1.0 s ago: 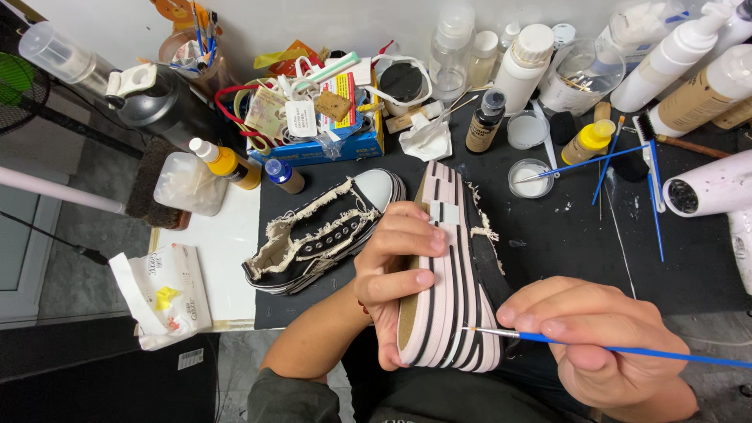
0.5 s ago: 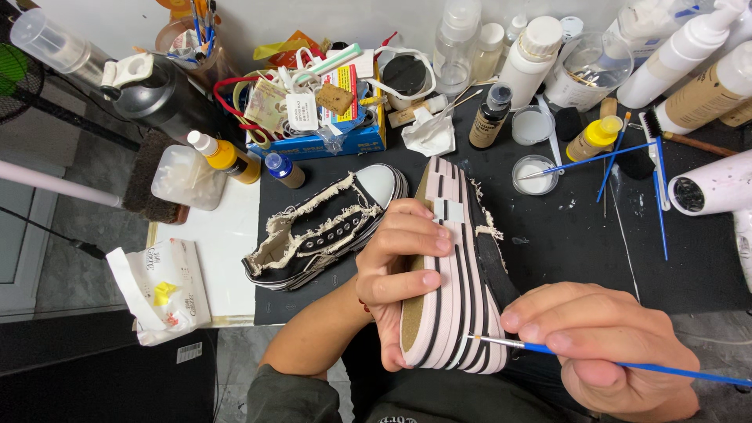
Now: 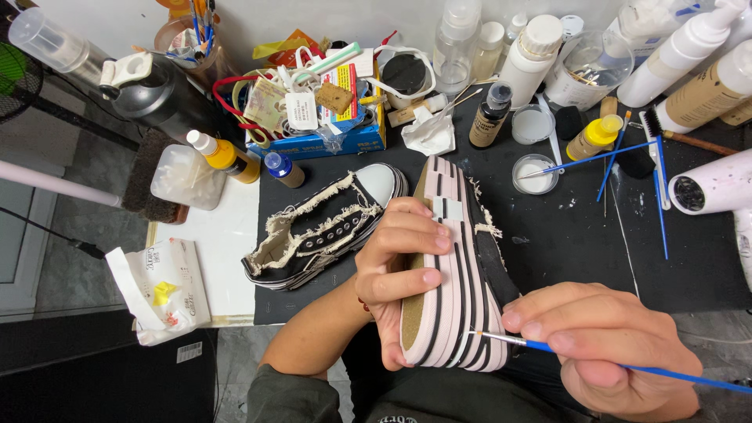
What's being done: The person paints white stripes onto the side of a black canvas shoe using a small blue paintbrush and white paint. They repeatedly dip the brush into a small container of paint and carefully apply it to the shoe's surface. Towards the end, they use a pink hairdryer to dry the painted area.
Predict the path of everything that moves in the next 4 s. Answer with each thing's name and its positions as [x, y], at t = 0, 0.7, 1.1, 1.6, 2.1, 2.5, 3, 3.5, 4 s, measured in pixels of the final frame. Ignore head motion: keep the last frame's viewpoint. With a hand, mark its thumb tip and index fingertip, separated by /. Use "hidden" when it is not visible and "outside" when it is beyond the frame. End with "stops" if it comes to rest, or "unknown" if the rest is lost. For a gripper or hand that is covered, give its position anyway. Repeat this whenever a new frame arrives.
black canvas sneaker with striped platform sole: [458, 266] [448, 250] [380, 206] [392, 202] [423, 237] [425, 238] [423, 241] [444, 269] [448, 280]
small blue paintbrush: [611, 361] [660, 302] [673, 250] [619, 242] [573, 230] stops
pink hairdryer: [726, 186] [726, 186] [726, 186] [726, 186] [726, 186] [726, 186] [726, 186] outside outside
left hand: [394, 375]/[433, 278] [386, 333]/[396, 219] [290, 228]/[317, 155] [301, 174]/[341, 132] [370, 161]/[406, 152] [373, 155]/[421, 151] [372, 160]/[413, 149] [417, 161]/[439, 173] [444, 173]/[434, 198]
right hand: [603, 377]/[557, 332] [691, 322]/[664, 279] [665, 245]/[647, 240] [604, 230]/[606, 220] [581, 242]/[558, 213] [584, 246]/[554, 216] [619, 237]/[607, 218] outside [735, 263]/outside

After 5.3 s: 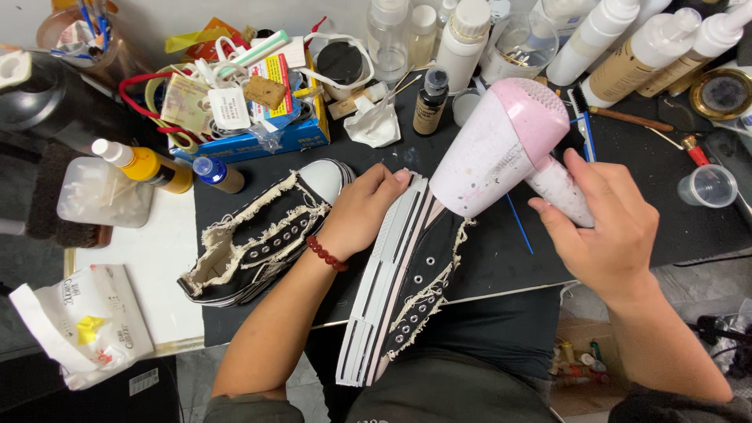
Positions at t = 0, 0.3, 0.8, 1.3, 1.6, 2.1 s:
black canvas sneaker with striped platform sole: [405, 280] [403, 279] [388, 295] [370, 302] [389, 302] [404, 305]
pink hairdryer: [512, 150] [528, 150] [511, 194] [513, 229] [526, 226] [532, 196]
left hand: [403, 173]/[391, 198] [402, 172]/[390, 196] [385, 195]/[381, 218] [362, 215]/[367, 214] [383, 210]/[397, 226] [399, 203]/[397, 229]
right hand: [537, 199]/[573, 157] [549, 193]/[586, 158] [530, 229]/[569, 189] [536, 263]/[578, 237] [558, 258]/[593, 234] [549, 232]/[584, 204]

